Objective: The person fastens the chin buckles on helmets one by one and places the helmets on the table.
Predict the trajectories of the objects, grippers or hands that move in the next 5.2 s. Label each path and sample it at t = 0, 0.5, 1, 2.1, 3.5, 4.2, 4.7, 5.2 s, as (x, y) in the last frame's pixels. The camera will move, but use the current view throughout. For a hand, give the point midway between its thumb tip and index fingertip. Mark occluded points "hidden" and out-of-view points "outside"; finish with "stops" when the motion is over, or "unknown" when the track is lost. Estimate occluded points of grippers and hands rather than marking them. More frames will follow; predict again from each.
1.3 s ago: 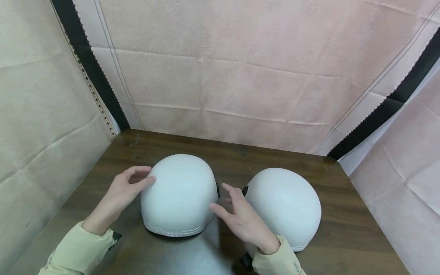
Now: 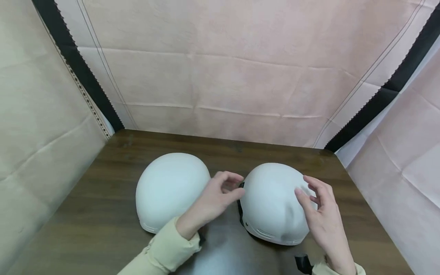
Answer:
left hand: (243, 185) (255, 186) (255, 188) (260, 184) stops
right hand: (298, 184) (302, 189) (308, 191) (312, 194) (313, 194) (316, 193) stops

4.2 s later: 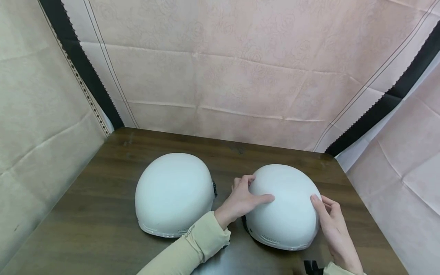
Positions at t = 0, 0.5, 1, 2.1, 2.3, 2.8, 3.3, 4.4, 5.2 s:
white helmet: (283, 207) (284, 206) (284, 205) (287, 204) (288, 205) (290, 205) (292, 204) stops
right hand: (317, 197) (320, 197) (320, 197) (323, 192) (323, 192) (325, 192) stops

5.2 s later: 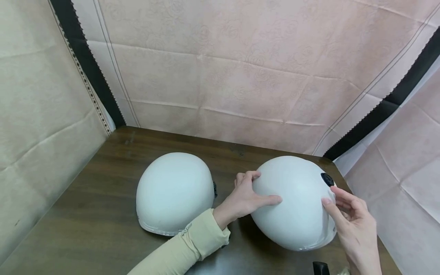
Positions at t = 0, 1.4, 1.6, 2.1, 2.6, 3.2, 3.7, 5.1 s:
white helmet: (294, 203) (294, 203) (292, 202) (289, 202) (287, 202) (283, 202) (280, 202) (275, 197)
left hand: (268, 185) (270, 185) (269, 185) (267, 187) (265, 188) (263, 187) (262, 187) (253, 179)
right hand: (327, 193) (322, 193) (321, 191) (319, 189) (309, 189) (304, 187) (300, 188) (300, 202)

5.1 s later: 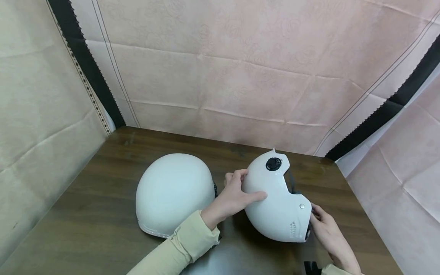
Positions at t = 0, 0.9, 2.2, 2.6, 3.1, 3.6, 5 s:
left hand: (255, 181) (253, 179) (249, 183) (248, 183) (247, 184) (243, 187) (239, 180)
right hand: (302, 204) (300, 208) (308, 203) (313, 202) (315, 200) (319, 201) (329, 196)

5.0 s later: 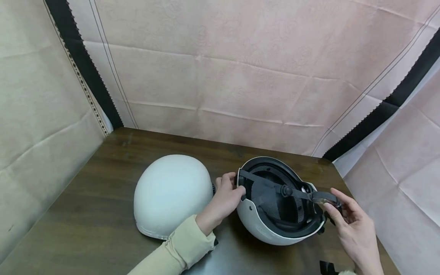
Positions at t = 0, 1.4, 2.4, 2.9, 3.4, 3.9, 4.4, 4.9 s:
left hand: (237, 181) (283, 186) (266, 169) (257, 160) (259, 155) (256, 159) (256, 163) (266, 168)
right hand: (327, 196) (291, 188) (310, 189) (323, 216) (314, 223) (334, 213) (331, 199) (320, 185)

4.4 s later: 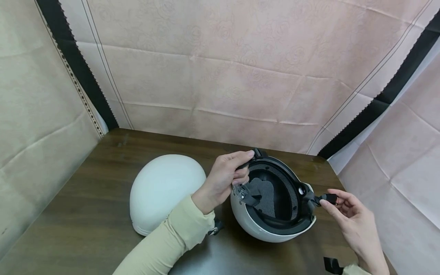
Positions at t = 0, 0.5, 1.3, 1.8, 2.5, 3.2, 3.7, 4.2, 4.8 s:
left hand: (250, 161) (259, 166) (282, 176) (282, 176) (284, 178) (285, 182) (286, 183) (286, 181) (277, 173)
right hand: (324, 195) (313, 182) (294, 177) (293, 177) (293, 179) stops

